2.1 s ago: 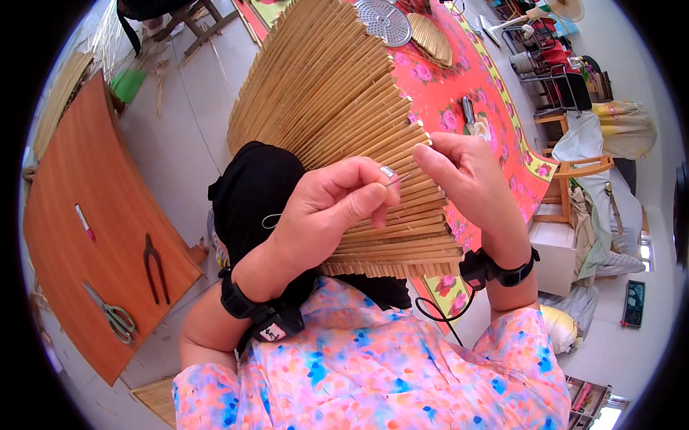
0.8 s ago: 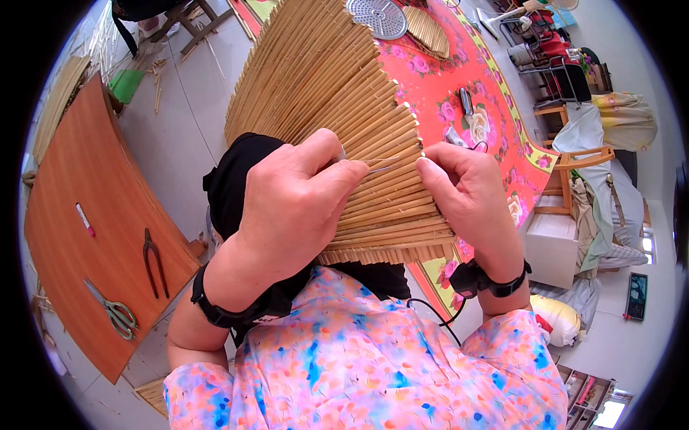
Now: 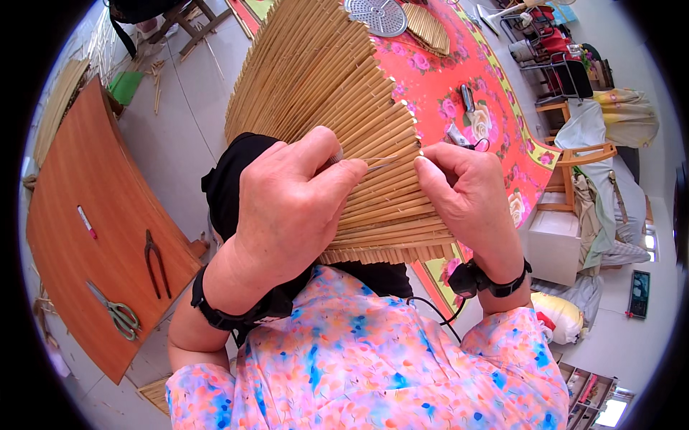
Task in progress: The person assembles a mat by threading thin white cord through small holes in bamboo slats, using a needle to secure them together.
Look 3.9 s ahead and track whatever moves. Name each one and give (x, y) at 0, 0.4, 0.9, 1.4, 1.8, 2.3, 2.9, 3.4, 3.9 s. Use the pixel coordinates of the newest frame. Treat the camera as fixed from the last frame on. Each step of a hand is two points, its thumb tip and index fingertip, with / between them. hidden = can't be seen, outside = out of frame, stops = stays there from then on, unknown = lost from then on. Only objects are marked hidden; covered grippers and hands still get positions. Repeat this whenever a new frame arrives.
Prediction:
bamboo slat mat: (326, 107) (333, 107) (376, 133) (382, 125) (383, 125) (380, 136) (363, 126) (371, 119) (346, 107)
long metal needle: (375, 168) (382, 163) (355, 169) (336, 168) (346, 169) (340, 167) (304, 184) (391, 164) (379, 174)
thin white cord: (382, 160) (388, 159) (358, 166) (329, 181) (342, 182) hidden hidden hidden (369, 164)
left hand: (347, 175)/(356, 166) (354, 171)/(363, 165) (324, 183)/(332, 179) (315, 173)/(330, 166) (330, 172)/(348, 162) (311, 179)/(324, 163) (270, 191)/(290, 184) (349, 175)/(348, 165) (338, 187)/(334, 176)
right hand: (420, 160)/(419, 165) (419, 160)/(417, 167) (432, 261)/(411, 167) (419, 283)/(406, 175) (418, 285)/(403, 176) (404, 298)/(401, 179) (401, 308)/(394, 193) (401, 226)/(407, 188) (404, 185)/(423, 196)

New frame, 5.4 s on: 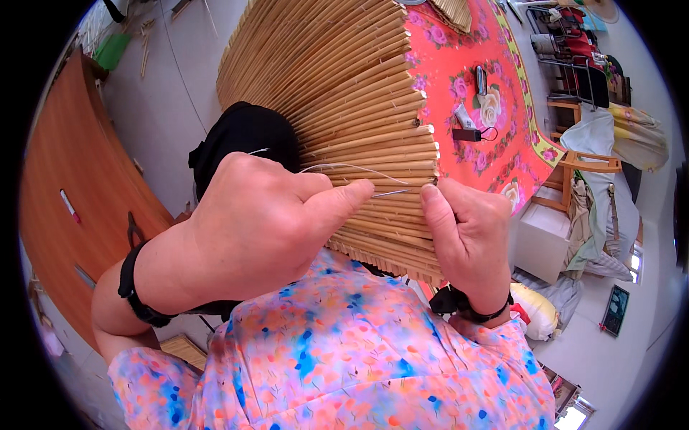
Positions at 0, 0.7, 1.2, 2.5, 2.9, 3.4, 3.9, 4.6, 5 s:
bamboo slat mat: (339, 113) (339, 116) (348, 109) (373, 128) (383, 122) (371, 112) (368, 120) (315, 137) (309, 52)
long metal needle: (385, 193) (384, 195) (388, 196) (363, 192) (362, 190) (422, 184) (435, 185) hidden hidden
thin white cord: (344, 167) (353, 169) (340, 137) (306, 163) (309, 167) hidden hidden (296, 225) (296, 225)
left hand: (315, 209)/(364, 182) (317, 210)/(362, 185) (331, 208)/(357, 193) (314, 201)/(349, 188) (319, 193)/(331, 193) (364, 191)/(372, 194) (368, 195)/(384, 187) (256, 38)/outside (257, 10)/outside
right hand: (424, 190)/(440, 217) (422, 189)/(440, 220) (409, 220)/(422, 210) (375, 263)/(407, 195) (384, 253)/(408, 193) (384, 251)/(406, 190) (387, 247)/(406, 191) (390, 217)/(405, 191) (462, 46)/(477, 14)

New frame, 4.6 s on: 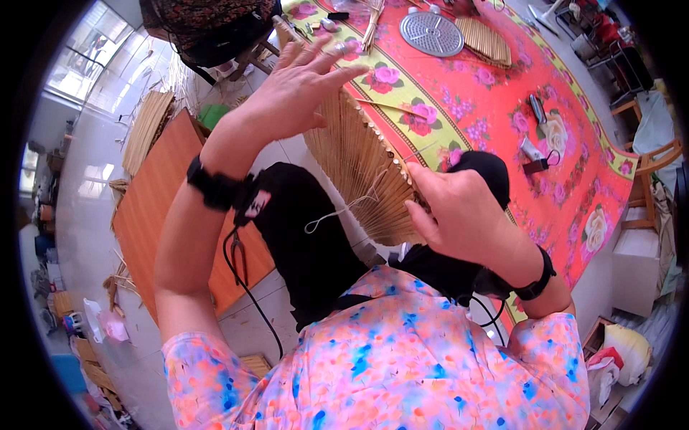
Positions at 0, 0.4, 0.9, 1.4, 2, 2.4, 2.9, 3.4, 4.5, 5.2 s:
bamboo slat mat: (353, 156) (351, 108) (366, 47) (402, 26) (364, 115) (387, 139) (377, 141) (382, 139) (379, 125) (376, 136)
long metal needle: hidden hidden hidden hidden hidden (399, 172) (399, 172) (399, 172) (404, 174) (297, 196)
thin white cord: (342, 210) (342, 210) hidden hidden hidden hidden hidden hidden hidden (375, 187)
dark metal pliers: (238, 256) (238, 256) (238, 256) (238, 256) (238, 256) (238, 256) (238, 256) (245, 234) (394, 197) (319, 214)
left hand: (316, 106)/(363, 67) (313, 89)/(312, 75) (339, 55)/(321, 56) (377, 78)/(370, 77) (391, 228)/(361, 170) (413, 248)/(394, 188) (261, 221)/(244, 209) (247, 233)/(251, 234) (398, 225)/(389, 216) (336, 242)/(320, 245)
right hand: (412, 206)/(420, 186) (439, 73)/(438, 45) (405, 43)/(407, 24) (393, 49)/(397, 40) (383, 199)/(385, 155) (414, 146)/(436, 123) (435, 130)/(448, 128) (411, 137)/(430, 132) (414, 136)/(427, 129) (430, 132)/(453, 121)

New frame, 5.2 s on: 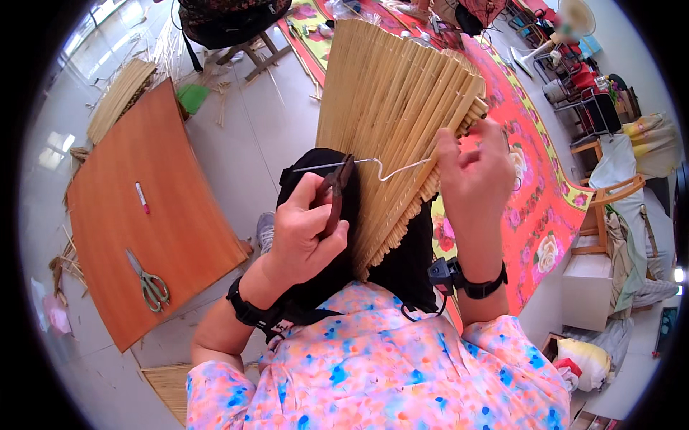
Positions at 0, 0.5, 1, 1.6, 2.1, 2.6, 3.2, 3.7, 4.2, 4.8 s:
bamboo slat mat: (393, 129) (400, 128) (400, 128) (400, 128) (400, 128) (400, 128) (404, 137) (399, 127) (398, 126) (396, 111)
long metal needle: (323, 166) (360, 198) (374, 268) (442, 276) (389, 198) (345, 139) (133, 108) (207, 106) (341, 126) (399, 106)
thin white cord: (390, 174) (409, 169) (400, 183) (418, 198) (380, 172) (369, 152) (257, 155) (388, 158) (379, 148) (399, 149)
dark metal pliers: (336, 191) (311, 208) (205, 227) (208, 233) (211, 238) stops
left hand: (341, 227)/(324, 228) (301, 241)/(286, 241) (210, 239)/(201, 234) (394, 263)/(400, 262) (352, 198)/(350, 197) (323, 173)/(343, 159) (138, 118)/(142, 107) (370, 167)/(377, 142) (344, 128)/(351, 146) (388, 126)/(363, 138)
right hand: (449, 131)/(467, 127) (397, 201)/(406, 198) (368, 258)/(376, 253) (425, 230)/(435, 225) (404, 170)/(399, 173) (415, 159)/(416, 166) (428, 176)/(433, 146) (410, 184)/(433, 144) (408, 190)/(432, 155) (396, 175)/(424, 182)

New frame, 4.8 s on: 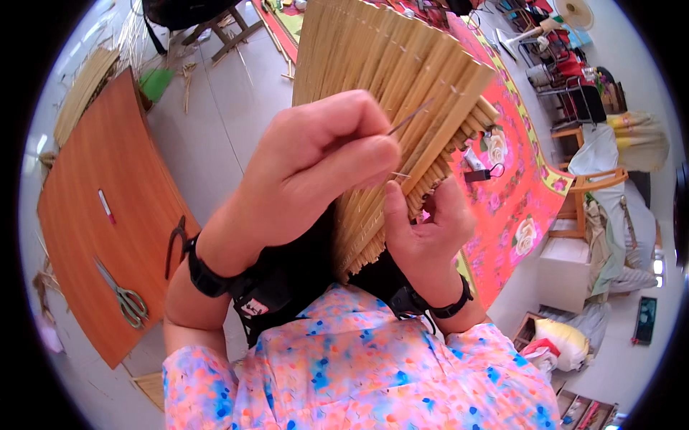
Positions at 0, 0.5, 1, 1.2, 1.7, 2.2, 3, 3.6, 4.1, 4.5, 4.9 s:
bamboo slat mat: (388, 107) (352, 112) (328, 111) (324, 117) (361, 108) (391, 129) (370, 117) (373, 117) stops
long metal needle: (407, 119) (230, 75) (141, 93) (152, 143) (316, 178) (244, 114) (385, 172) stops
thin white cord: (399, 174) (316, 139) (180, 149) (197, 180) (363, 163) (306, 147) (393, 177) stops
left hand: (386, 140)/(351, 156) (234, 101)/(243, 145) (146, 130)/(161, 166) (157, 159)/(175, 199) (323, 160)/(316, 195) (225, 122)/(229, 119) (344, 185)/(363, 170) (348, 185)/(369, 171) stops
right hand: (385, 184)/(418, 193) (316, 228)/(357, 172) (318, 231)/(348, 181) (321, 236)/(341, 192) (337, 230)/(374, 170) (374, 192)/(414, 152) (381, 195)/(406, 179) (377, 197)/(404, 180) (375, 197)/(403, 178) (377, 198)/(404, 180) (378, 195)/(400, 173)

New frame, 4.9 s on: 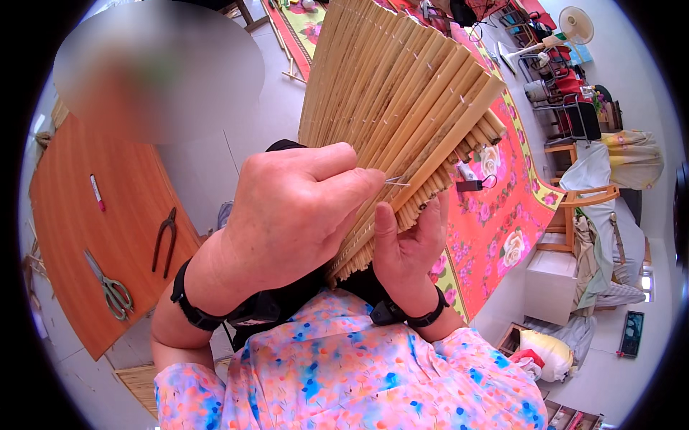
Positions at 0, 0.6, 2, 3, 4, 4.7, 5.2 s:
bamboo slat mat: (385, 120) (386, 134) (374, 98) (376, 96) (392, 98) (398, 97) (392, 94)
long metal needle: (392, 180) (374, 171) (304, 190) (305, 184) (371, 161) (369, 153) (383, 153)
thin white cord: (398, 184) (372, 181) (315, 205) (313, 200) (345, 197) (347, 201) hidden
left hand: (357, 187)/(375, 173) (337, 179)/(361, 163) (291, 177)/(309, 163) (294, 176)/(302, 165) (339, 167)/(346, 168) (335, 166)/(338, 169) (341, 160)/(343, 123)
right hand: (379, 200)/(402, 180) (359, 203)/(399, 153) (346, 204)/(386, 147) (342, 203)/(384, 149) (353, 203)/(398, 144) (359, 200)/(396, 143) (350, 205)/(394, 146)

